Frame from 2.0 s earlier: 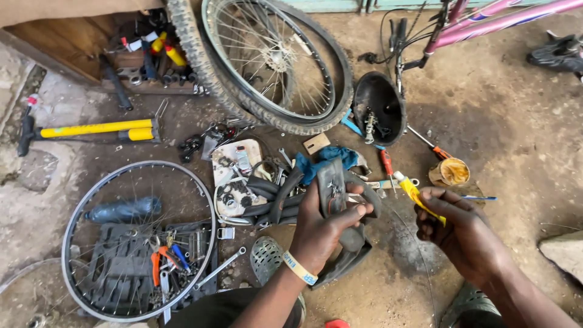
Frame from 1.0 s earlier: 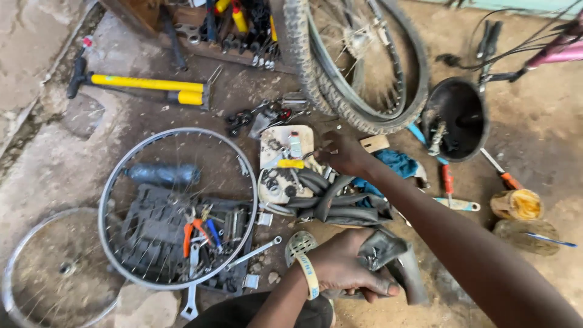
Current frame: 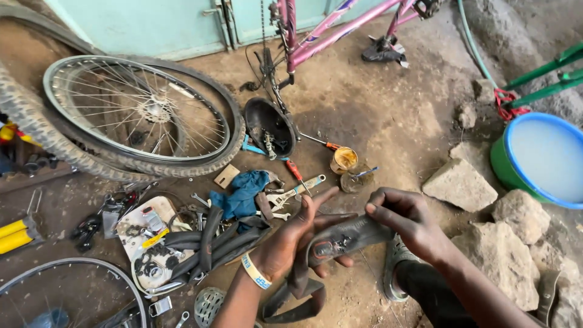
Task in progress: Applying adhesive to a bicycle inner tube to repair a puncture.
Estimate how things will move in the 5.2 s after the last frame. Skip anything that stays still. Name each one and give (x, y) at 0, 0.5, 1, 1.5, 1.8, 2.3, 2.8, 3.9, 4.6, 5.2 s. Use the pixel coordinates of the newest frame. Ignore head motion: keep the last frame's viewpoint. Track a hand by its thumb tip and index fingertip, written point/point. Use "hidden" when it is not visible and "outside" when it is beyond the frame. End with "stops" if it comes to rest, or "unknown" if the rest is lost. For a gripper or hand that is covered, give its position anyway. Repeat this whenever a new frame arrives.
black patched bicycle inner tube: (342, 241) (356, 214) (369, 222) (350, 214) (333, 200) (335, 200) (334, 191) (337, 187) (333, 184) (342, 186)
left hand: (307, 200)/(339, 189) (339, 173)/(356, 180) (371, 204)/(384, 207) (347, 192)/(369, 194) (331, 191)/(348, 177) (332, 195)/(350, 175) (329, 193)/(345, 174) (325, 190)/(343, 173) (323, 186)/(339, 164) (329, 191)/(341, 176)
right hand: (367, 208)/(374, 222) (376, 183)/(375, 185) (383, 184)/(386, 184) (381, 194)/(374, 175) (356, 234)/(343, 206) (354, 233)/(338, 198) (344, 232)/(333, 193) (343, 232)/(330, 188) (334, 239)/(333, 186) (334, 236)/(329, 194)

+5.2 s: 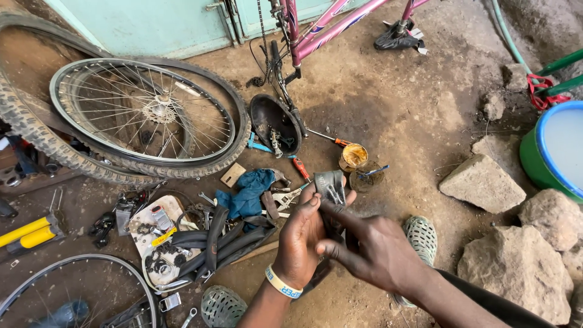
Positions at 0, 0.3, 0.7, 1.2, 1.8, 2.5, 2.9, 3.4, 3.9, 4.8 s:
black patched bicycle inner tube: (332, 194) (328, 190) (327, 195) (326, 195) (314, 191) (313, 191) (309, 190) (308, 190) (315, 194) (302, 197)
left hand: (316, 200)/(331, 183) (312, 198)/(330, 175) (315, 200)/(332, 172) (311, 200)/(328, 174) (313, 201)/(315, 166) (325, 223)/(315, 168) (323, 219)/(310, 164) (322, 219)/(309, 164) (329, 218)/(316, 166) (306, 216)/(311, 169)
right hand: (320, 249)/(319, 201) (322, 243)/(320, 191) (321, 242)/(326, 188) (325, 240)/(326, 192) (327, 244)/(325, 197) (326, 251)/(318, 199) (328, 247)/(322, 200) (325, 246)/(325, 196) (328, 246)/(329, 184) (359, 201)/(351, 174)

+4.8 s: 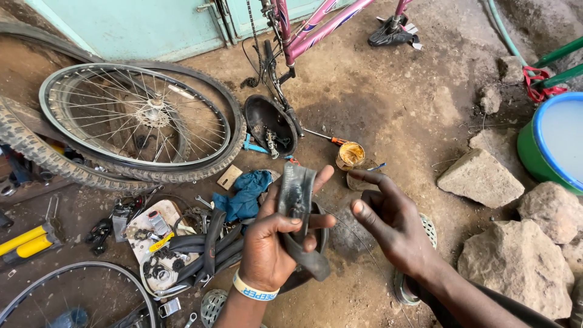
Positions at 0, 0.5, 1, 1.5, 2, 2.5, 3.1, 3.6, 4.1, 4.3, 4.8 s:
black patched bicycle inner tube: (295, 202) (292, 204) (287, 201) (314, 203) (330, 201) (348, 209) (329, 208) (285, 204) (298, 196) (301, 200) (304, 198)
left hand: (299, 222)/(304, 173) (293, 213)/(308, 177) (286, 210)/(304, 175) (333, 230)/(314, 167) (363, 231)/(343, 172) (388, 250)/(366, 201) (365, 241)/(347, 187) (280, 201)/(298, 186) (315, 212)/(309, 171) (317, 215)/(315, 179) (316, 219)/(313, 168)
right hand: (353, 205)/(345, 177) (345, 210)/(337, 186) (335, 215)/(329, 202) (339, 246)/(333, 226) (396, 244)/(374, 224) (409, 242)/(316, 198) (352, 243)/(345, 227) (338, 197)/(345, 178) (334, 218)/(311, 178) (332, 218)/(313, 178) (326, 222)/(321, 172)

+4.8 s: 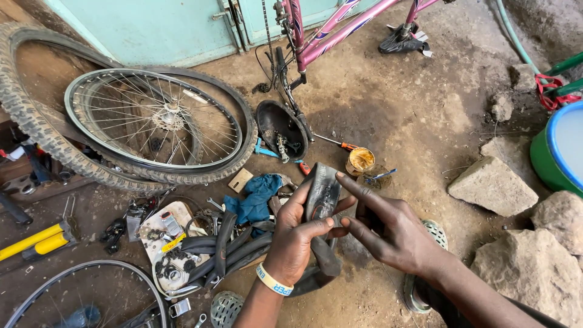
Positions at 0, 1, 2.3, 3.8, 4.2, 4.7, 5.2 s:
black patched bicycle inner tube: (322, 200) (315, 196) (313, 196) (303, 186) (299, 201) (300, 220) (301, 222)
left hand: (334, 221)/(331, 171) (324, 222)/(317, 165) (319, 221)/(316, 170) (296, 190)/(289, 157) (278, 179)/(276, 173) (279, 184)/(295, 181) (287, 202)/(288, 179)
right hand: (344, 224)/(339, 175) (326, 241)/(316, 190) (330, 245)/(320, 205) (321, 230)/(334, 195) (332, 263)/(316, 245) (321, 240)/(313, 223) (323, 258)/(304, 234)

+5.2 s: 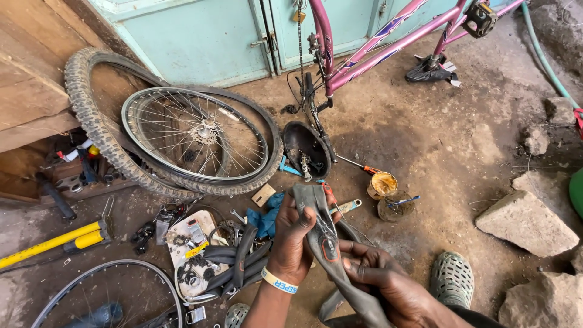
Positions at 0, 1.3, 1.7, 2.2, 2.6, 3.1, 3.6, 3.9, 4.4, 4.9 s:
black patched bicycle inner tube: (323, 234) (324, 234) (345, 233) (340, 230) (333, 226) (325, 222) (324, 210) (323, 213) (335, 221) (336, 221)
left hand: (312, 213)/(313, 192) (305, 204)/(303, 179) (333, 207)/(326, 213) (318, 205)/(314, 204) (308, 201)/(307, 201) (299, 198)/(297, 199) (302, 197)/(312, 186) (284, 194)/(308, 182) (314, 205)/(314, 189) (307, 205)/(305, 197)
right hand: (343, 271)/(325, 247) (347, 250)/(343, 262) (360, 247)/(362, 251) (360, 242)/(365, 237) (359, 250)/(347, 221) (352, 255)/(344, 230) (337, 291)/(337, 215) (345, 279)/(334, 234) (353, 242)/(340, 248) (359, 246)/(351, 240)

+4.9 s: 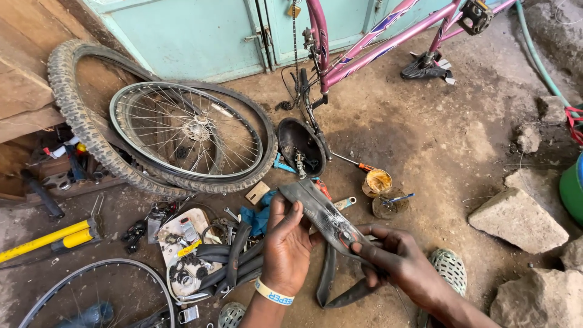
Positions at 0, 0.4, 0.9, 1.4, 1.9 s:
black patched bicycle inner tube: (332, 222) (333, 226) (350, 261) (345, 241) (340, 213)
left hand: (301, 206)/(300, 197) (314, 215)/(310, 197) (306, 248)/(327, 225) (309, 227)/(317, 220) (304, 206)/(316, 195)
right hand: (355, 248)/(346, 241) (349, 255)/(338, 245) (384, 305)/(395, 257) (375, 268)/(382, 226) (365, 231)/(371, 200)

